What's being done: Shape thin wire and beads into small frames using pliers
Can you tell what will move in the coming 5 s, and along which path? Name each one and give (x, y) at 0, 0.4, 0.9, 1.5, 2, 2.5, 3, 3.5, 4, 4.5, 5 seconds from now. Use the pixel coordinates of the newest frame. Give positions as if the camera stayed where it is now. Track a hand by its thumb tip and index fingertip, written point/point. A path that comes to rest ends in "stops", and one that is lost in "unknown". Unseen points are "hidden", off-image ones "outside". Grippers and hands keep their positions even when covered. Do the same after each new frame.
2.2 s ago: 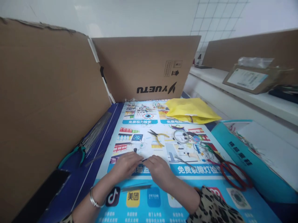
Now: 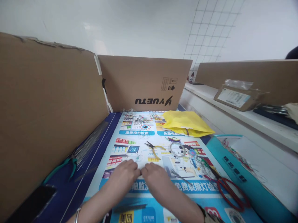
thin wire frame with beads: (140, 170) (136, 139) (135, 145) (135, 141) (134, 139) (134, 137) (134, 136) (135, 135) (135, 137) stops
left hand: (136, 172)/(136, 178) (129, 144)/(132, 147) (129, 146)/(131, 150) (127, 141)/(131, 143) (129, 138)/(132, 140) (131, 137)/(133, 139) (131, 136)/(133, 137) (132, 135)/(133, 136) (134, 136)/(133, 137) (135, 138)/(134, 137) (135, 138)/(135, 137)
right hand: (146, 174)/(145, 176) (142, 142)/(139, 144) (140, 145)/(139, 147) (140, 143)/(137, 143) (137, 141)/(136, 140) stops

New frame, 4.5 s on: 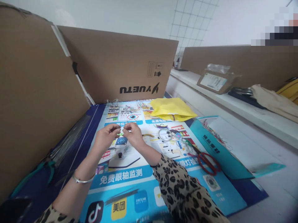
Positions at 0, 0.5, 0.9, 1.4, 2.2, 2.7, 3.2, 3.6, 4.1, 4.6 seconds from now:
yellow-handled needle-nose pliers: (147, 135) (147, 135) (147, 135) (141, 137) (141, 133) (141, 133) (141, 134) (139, 137) (123, 129) (123, 133)
thin wire frame with beads: (122, 129) (122, 130) (121, 130) (107, 123) (94, 123) (96, 124) (96, 123) (95, 123) (97, 124) (106, 130)
left hand: (121, 130)/(120, 129) (121, 130)/(121, 128) (121, 128)/(120, 129) (107, 122)/(107, 124) (93, 119)/(92, 123) (95, 119)/(95, 124) (94, 118)/(96, 120) (90, 115)/(95, 120) (93, 116)/(96, 121) (102, 119)/(103, 126)
right hand: (124, 130)/(125, 129) (124, 131)/(124, 130) (124, 131)/(123, 129) (143, 146)/(143, 138) (145, 138)/(143, 131) (143, 138)/(142, 132) (145, 138)/(143, 133) (138, 139)/(142, 136) (124, 135)/(125, 125) (126, 132)/(123, 128)

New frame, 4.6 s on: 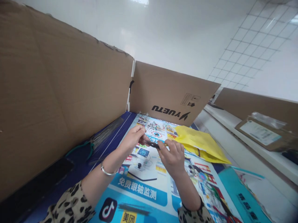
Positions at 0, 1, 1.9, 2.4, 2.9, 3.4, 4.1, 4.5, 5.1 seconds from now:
yellow-handled needle-nose pliers: (159, 146) (158, 146) (161, 153) (162, 156) (164, 153) (164, 150) (157, 151) (157, 151) (158, 154)
thin wire frame with beads: (146, 138) (145, 138) (150, 141) (151, 143) (150, 139) (149, 139) (147, 142) stops
left hand: (148, 129)/(145, 133) (148, 130)/(146, 135) (152, 137)/(152, 142) (154, 137)/(154, 142) (151, 132)/(152, 137) (150, 134)/(148, 140) (151, 135)/(150, 141) (151, 136)/(150, 142) (152, 138)/(150, 145)
right hand: (160, 146)/(158, 142) (159, 147)/(157, 142) (159, 156)/(157, 151) (159, 158)/(156, 155) (161, 156)/(159, 149) (162, 153)/(163, 144) (162, 151)/(158, 146) (161, 151)/(158, 146) (159, 157)/(158, 151)

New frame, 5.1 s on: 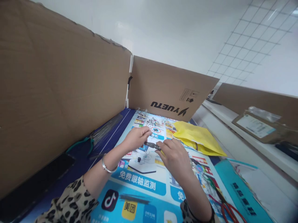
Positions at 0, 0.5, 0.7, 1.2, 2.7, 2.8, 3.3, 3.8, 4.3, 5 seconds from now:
yellow-handled needle-nose pliers: (157, 147) (159, 151) (159, 152) (158, 154) (155, 150) (155, 151) (156, 151) stops
thin wire frame with beads: (147, 139) (149, 141) (149, 142) (148, 144) (146, 147) (146, 147) (146, 148) (146, 149) (144, 154) (144, 155)
left hand: (151, 133)/(149, 139) (153, 136)/(153, 141) (154, 138)/(154, 142) (151, 141)/(153, 145) (148, 142)/(145, 143) (148, 142)/(145, 144) (149, 142)/(145, 144) (149, 142)/(145, 146) (137, 139)/(137, 141) (140, 142)/(141, 143)
right hand: (157, 151)/(157, 145) (157, 154)/(157, 150) (157, 155)/(157, 154) (155, 156)/(157, 159) (153, 152)/(152, 152) (152, 152)/(152, 152) (153, 153)/(152, 151) stops

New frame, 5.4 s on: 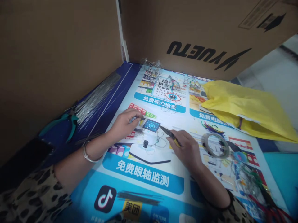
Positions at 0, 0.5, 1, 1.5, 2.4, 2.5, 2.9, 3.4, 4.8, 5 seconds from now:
left hand: (139, 119)/(143, 119) (139, 137)/(146, 142) (140, 138)/(148, 142) (142, 134)/(151, 131) (151, 121)/(152, 122) (152, 121)/(152, 124) (152, 121)/(152, 125) (152, 119)/(151, 126) (154, 124)/(151, 126) (151, 123)/(147, 126)

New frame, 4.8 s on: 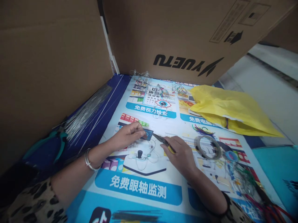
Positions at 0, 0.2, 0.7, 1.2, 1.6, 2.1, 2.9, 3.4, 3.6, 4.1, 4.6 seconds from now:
yellow-handled needle-nose pliers: (167, 144) (167, 144) (163, 146) (163, 147) (164, 145) (164, 146) (162, 144) (158, 141) (157, 142) (159, 144) (158, 146)
left hand: (145, 133)/(143, 135) (143, 132)/(140, 136) (140, 135)/(137, 138) (138, 136)/(136, 140) (144, 143)/(145, 138) (145, 143)/(145, 140) (138, 142)/(140, 136) (131, 137)/(132, 135) (132, 137)/(133, 138) (132, 136)/(134, 139) (131, 136)/(129, 142)
right hand: (163, 145)/(162, 138) (163, 145)/(163, 138) (162, 147)/(161, 142) (163, 147)/(161, 142) (164, 146)/(162, 141) (163, 146)/(161, 142) (162, 145)/(161, 140) (159, 142)/(156, 136) (157, 143)/(155, 137) (161, 145)/(158, 139) (161, 146)/(157, 140)

